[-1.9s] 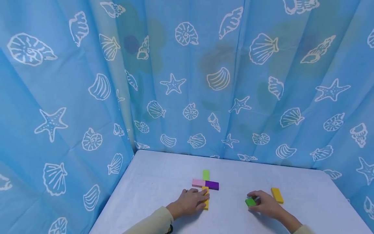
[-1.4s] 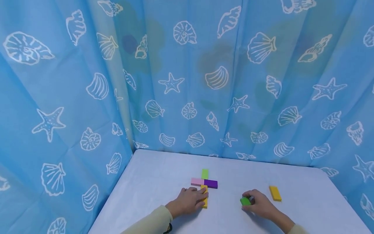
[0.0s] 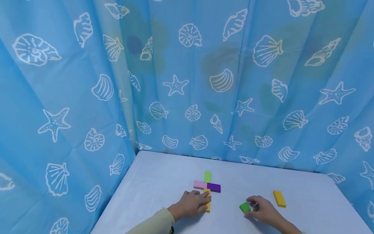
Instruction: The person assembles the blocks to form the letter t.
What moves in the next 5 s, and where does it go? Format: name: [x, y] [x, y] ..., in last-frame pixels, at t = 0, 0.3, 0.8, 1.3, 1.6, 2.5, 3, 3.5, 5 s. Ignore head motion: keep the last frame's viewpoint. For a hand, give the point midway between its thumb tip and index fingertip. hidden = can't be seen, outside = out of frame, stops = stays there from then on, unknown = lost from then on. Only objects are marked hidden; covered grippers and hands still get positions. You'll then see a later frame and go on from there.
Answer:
small green square block: [245, 208] [245, 208] [241, 208] [233, 208] [229, 209] [224, 209] [222, 210] [220, 210] [214, 214]
right hand: [245, 204] [247, 205] [241, 204] [232, 205] [229, 205] [224, 206] [222, 204] [220, 207] [216, 209]

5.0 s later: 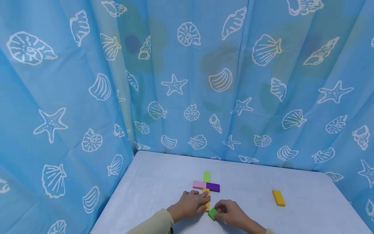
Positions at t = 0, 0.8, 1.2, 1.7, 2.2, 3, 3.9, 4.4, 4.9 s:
right hand: [215, 209] [213, 212] [213, 212] [212, 214] [212, 213] [214, 211] [234, 200] [246, 195] [257, 188]

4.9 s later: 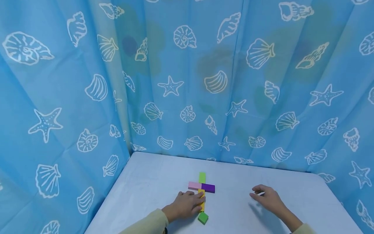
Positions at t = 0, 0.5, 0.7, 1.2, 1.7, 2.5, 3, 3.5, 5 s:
yellow rectangular block: [272, 198] [272, 198] [272, 198] [272, 198] [272, 198] [271, 198] [270, 199] [267, 200] [249, 206]
right hand: [251, 189] [261, 184] [262, 184] [267, 187] [271, 191] [267, 195] [268, 196] [267, 196] [249, 201]

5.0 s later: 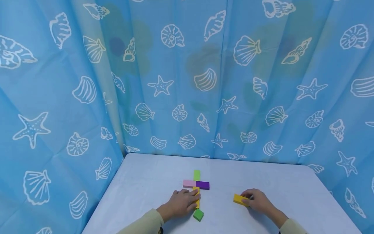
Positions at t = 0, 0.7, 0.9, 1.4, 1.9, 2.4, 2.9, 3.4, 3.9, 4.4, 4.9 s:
yellow rectangular block: [241, 200] [232, 202] [231, 203] [229, 204] [223, 208] [219, 210] [215, 213] [214, 214] [213, 214] [213, 214] hidden
right hand: [242, 195] [233, 197] [232, 197] [231, 199] [225, 203] [221, 206] [218, 208] stops

